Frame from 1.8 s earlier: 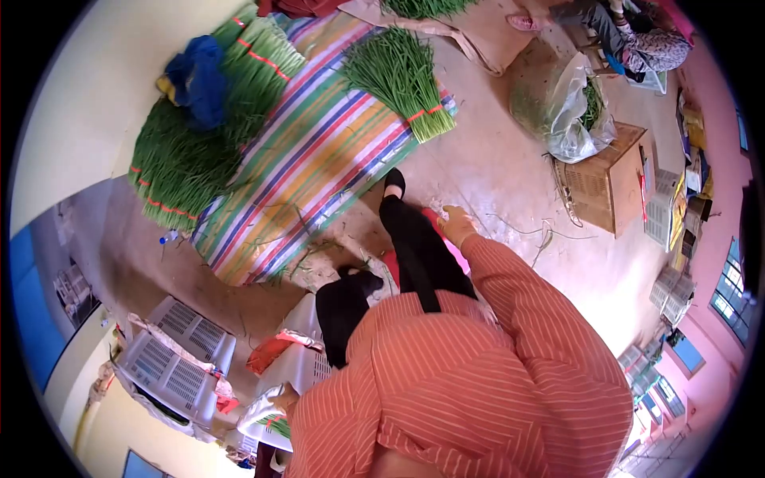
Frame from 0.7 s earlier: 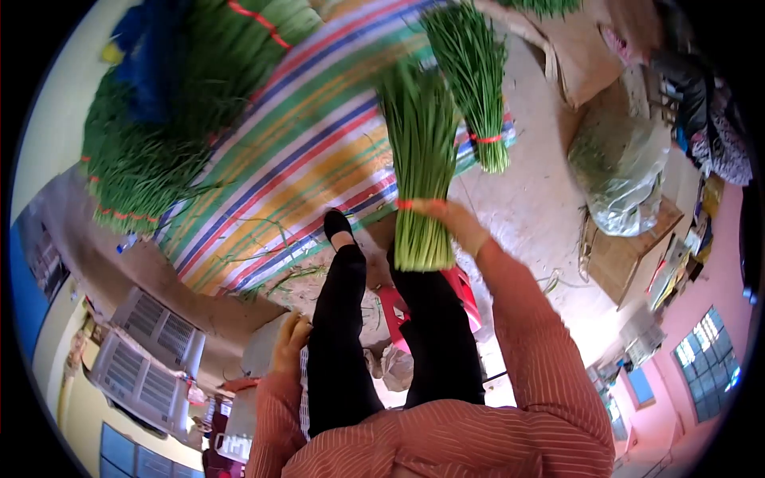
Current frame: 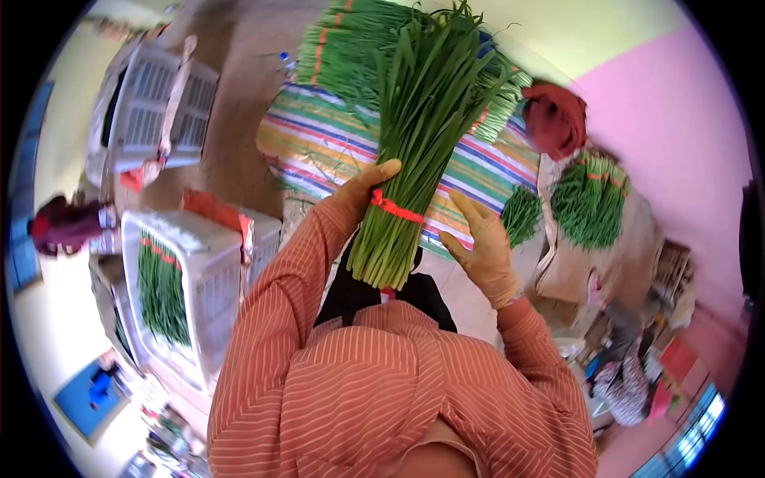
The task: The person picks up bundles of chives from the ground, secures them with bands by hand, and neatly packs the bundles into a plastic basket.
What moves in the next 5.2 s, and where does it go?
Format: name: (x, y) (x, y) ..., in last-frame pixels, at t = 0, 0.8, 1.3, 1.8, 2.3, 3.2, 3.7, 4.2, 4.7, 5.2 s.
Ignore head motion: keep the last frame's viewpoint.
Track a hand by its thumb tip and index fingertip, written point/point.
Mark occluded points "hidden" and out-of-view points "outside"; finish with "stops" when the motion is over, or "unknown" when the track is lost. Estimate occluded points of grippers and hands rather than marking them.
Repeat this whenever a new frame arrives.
chive bundle with red band: (416, 149) (111, 227) (99, 345) (100, 362) (88, 375) (126, 405) (112, 430) (148, 405) (133, 340) (159, 356)
left hand: (393, 159)/(417, 169) (129, 234)/(115, 214) (101, 318)/(99, 276) (101, 317)/(96, 286) (96, 312)/(78, 323) (124, 366)/(120, 333) (130, 407)/(112, 375) (161, 368)/(145, 362) (165, 295)/(155, 297) (193, 339)/(196, 343)
right hand: (442, 238)/(453, 192) (120, 238)/(102, 189) (91, 314)/(72, 299) (89, 305)/(81, 293) (83, 305)/(92, 305) (112, 327)/(115, 303) (130, 387)/(89, 389) (163, 392)/(128, 391) (142, 338)/(113, 338) (173, 335)/(150, 340)

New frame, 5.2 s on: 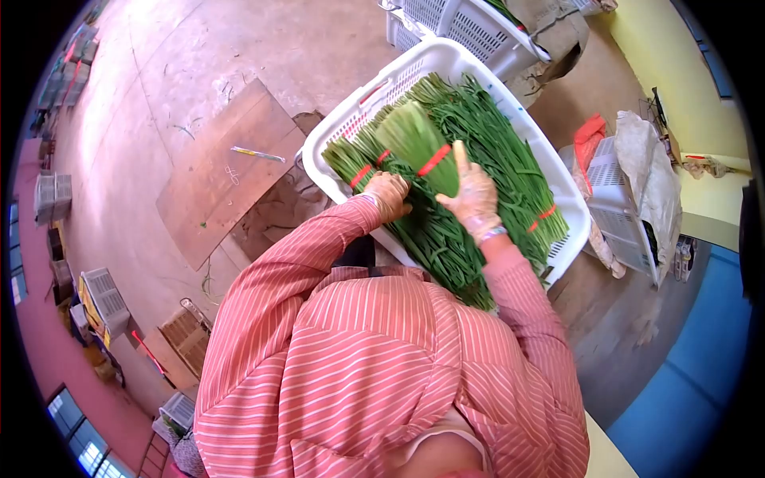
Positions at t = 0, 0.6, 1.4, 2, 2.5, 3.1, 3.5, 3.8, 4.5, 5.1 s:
chive bundle with red band: (440, 185) (402, 164) (409, 211) (415, 199) (415, 206) (437, 226) stops
chive bundle with red band: hidden hidden hidden hidden hidden (355, 409) (355, 409) (355, 409) (355, 409) (342, 399)
left hand: (410, 210)/(398, 192) (390, 218)/(380, 188) (390, 160)/(393, 159) (395, 155)/(378, 153) (399, 159)/(383, 160) (464, 222)/(484, 197) (473, 214)/(488, 184) (524, 348)/(548, 331) (440, 401)/(441, 386) (407, 400)/(416, 393)
right hand: (439, 199)/(464, 140) (397, 190)/(407, 140) (395, 203)/(407, 169) (411, 216)/(437, 181) (413, 219)/(438, 185) (479, 290)/(506, 284) (432, 373)/(440, 374) (401, 392)/(400, 393) (339, 412)/(331, 409) (333, 379)/(319, 388)

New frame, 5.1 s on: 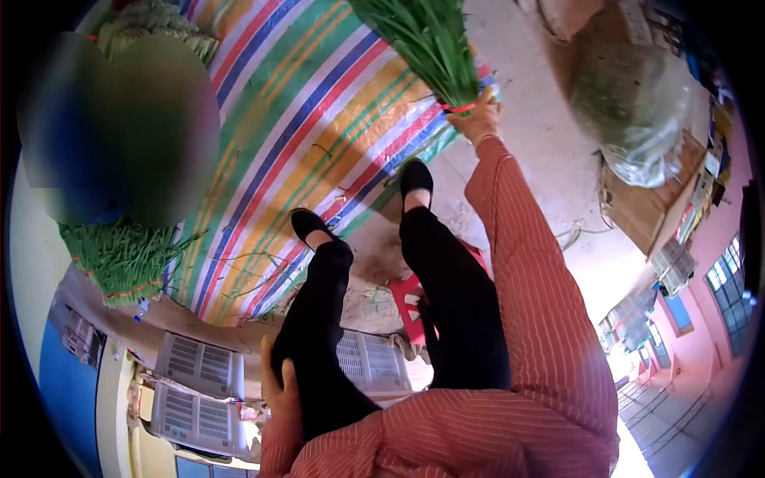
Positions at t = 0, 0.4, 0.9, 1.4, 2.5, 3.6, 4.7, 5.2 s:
chive bundle with red band: (438, 54) (426, 77) outside hidden outside outside outside outside
left hand: (289, 362)/(265, 341) (306, 367)/(282, 344) outside unknown
right hand: (450, 117)/(491, 86) (424, 145)/(426, 136) outside unknown

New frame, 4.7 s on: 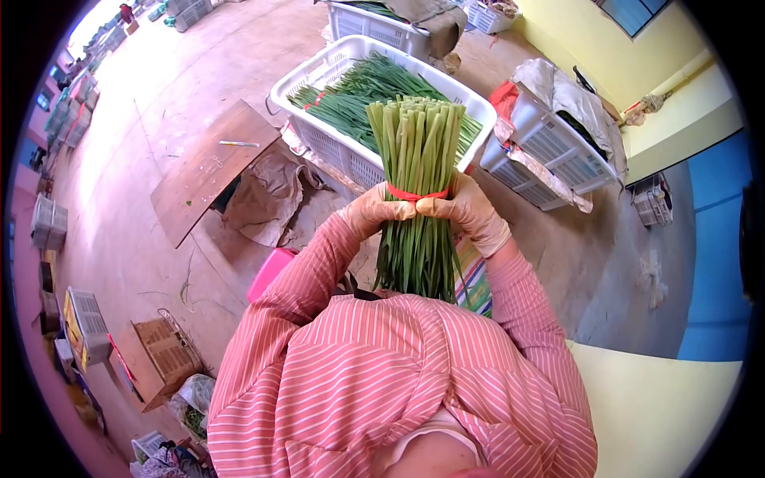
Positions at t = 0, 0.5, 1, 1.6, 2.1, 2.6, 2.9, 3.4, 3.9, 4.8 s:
chive bundle with red band: (417, 203) (306, 117) (315, 69) (337, 81) (379, 87) (407, 68) (363, 103) (356, 123) (358, 126) (360, 134)
left hand: (412, 209)/(434, 187) (256, 115)/(285, 90) (262, 72)/(303, 49) (314, 44)/(323, 45) (362, 49)/(369, 52) (408, 57)/(415, 60) (372, 135)/(374, 115) (371, 142)/(374, 128) (364, 134)/(373, 128) (363, 98)/(353, 98)
right hand: (421, 212)/(407, 172) (284, 141)/(273, 63) (324, 88)/(330, 27) (458, 69)/(463, 60) (445, 83)/(443, 68) (380, 44)/(392, 29) (342, 88)/(352, 69) (332, 101)/(343, 87) (332, 103)/(344, 89) (372, 112)/(390, 92)

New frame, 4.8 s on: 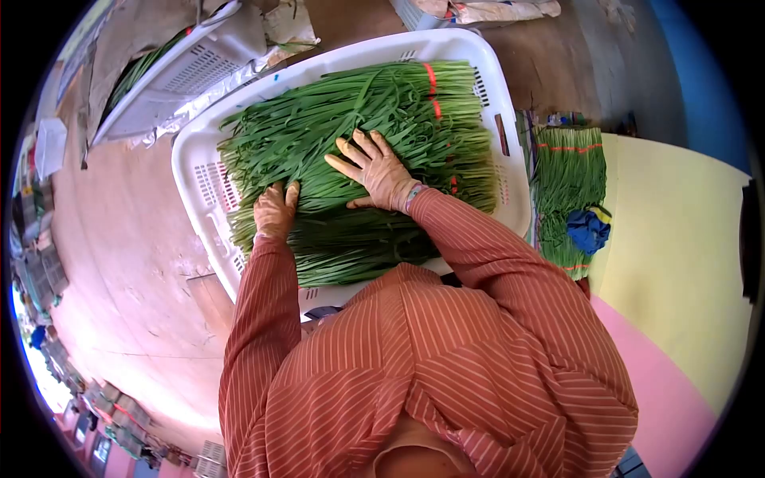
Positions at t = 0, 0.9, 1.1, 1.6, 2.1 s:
chive bundle with red band: (335, 197) (312, 198) stops
left hand: (297, 183)/(280, 187) (384, 175)/(363, 140) (383, 175)/(361, 140) (384, 173)/(363, 140) (385, 156)/(370, 127)
right hand: (350, 204)/(328, 155) (421, 130)/(419, 107) (373, 156)/(362, 119) (382, 167)/(372, 129) (407, 182)/(400, 160)

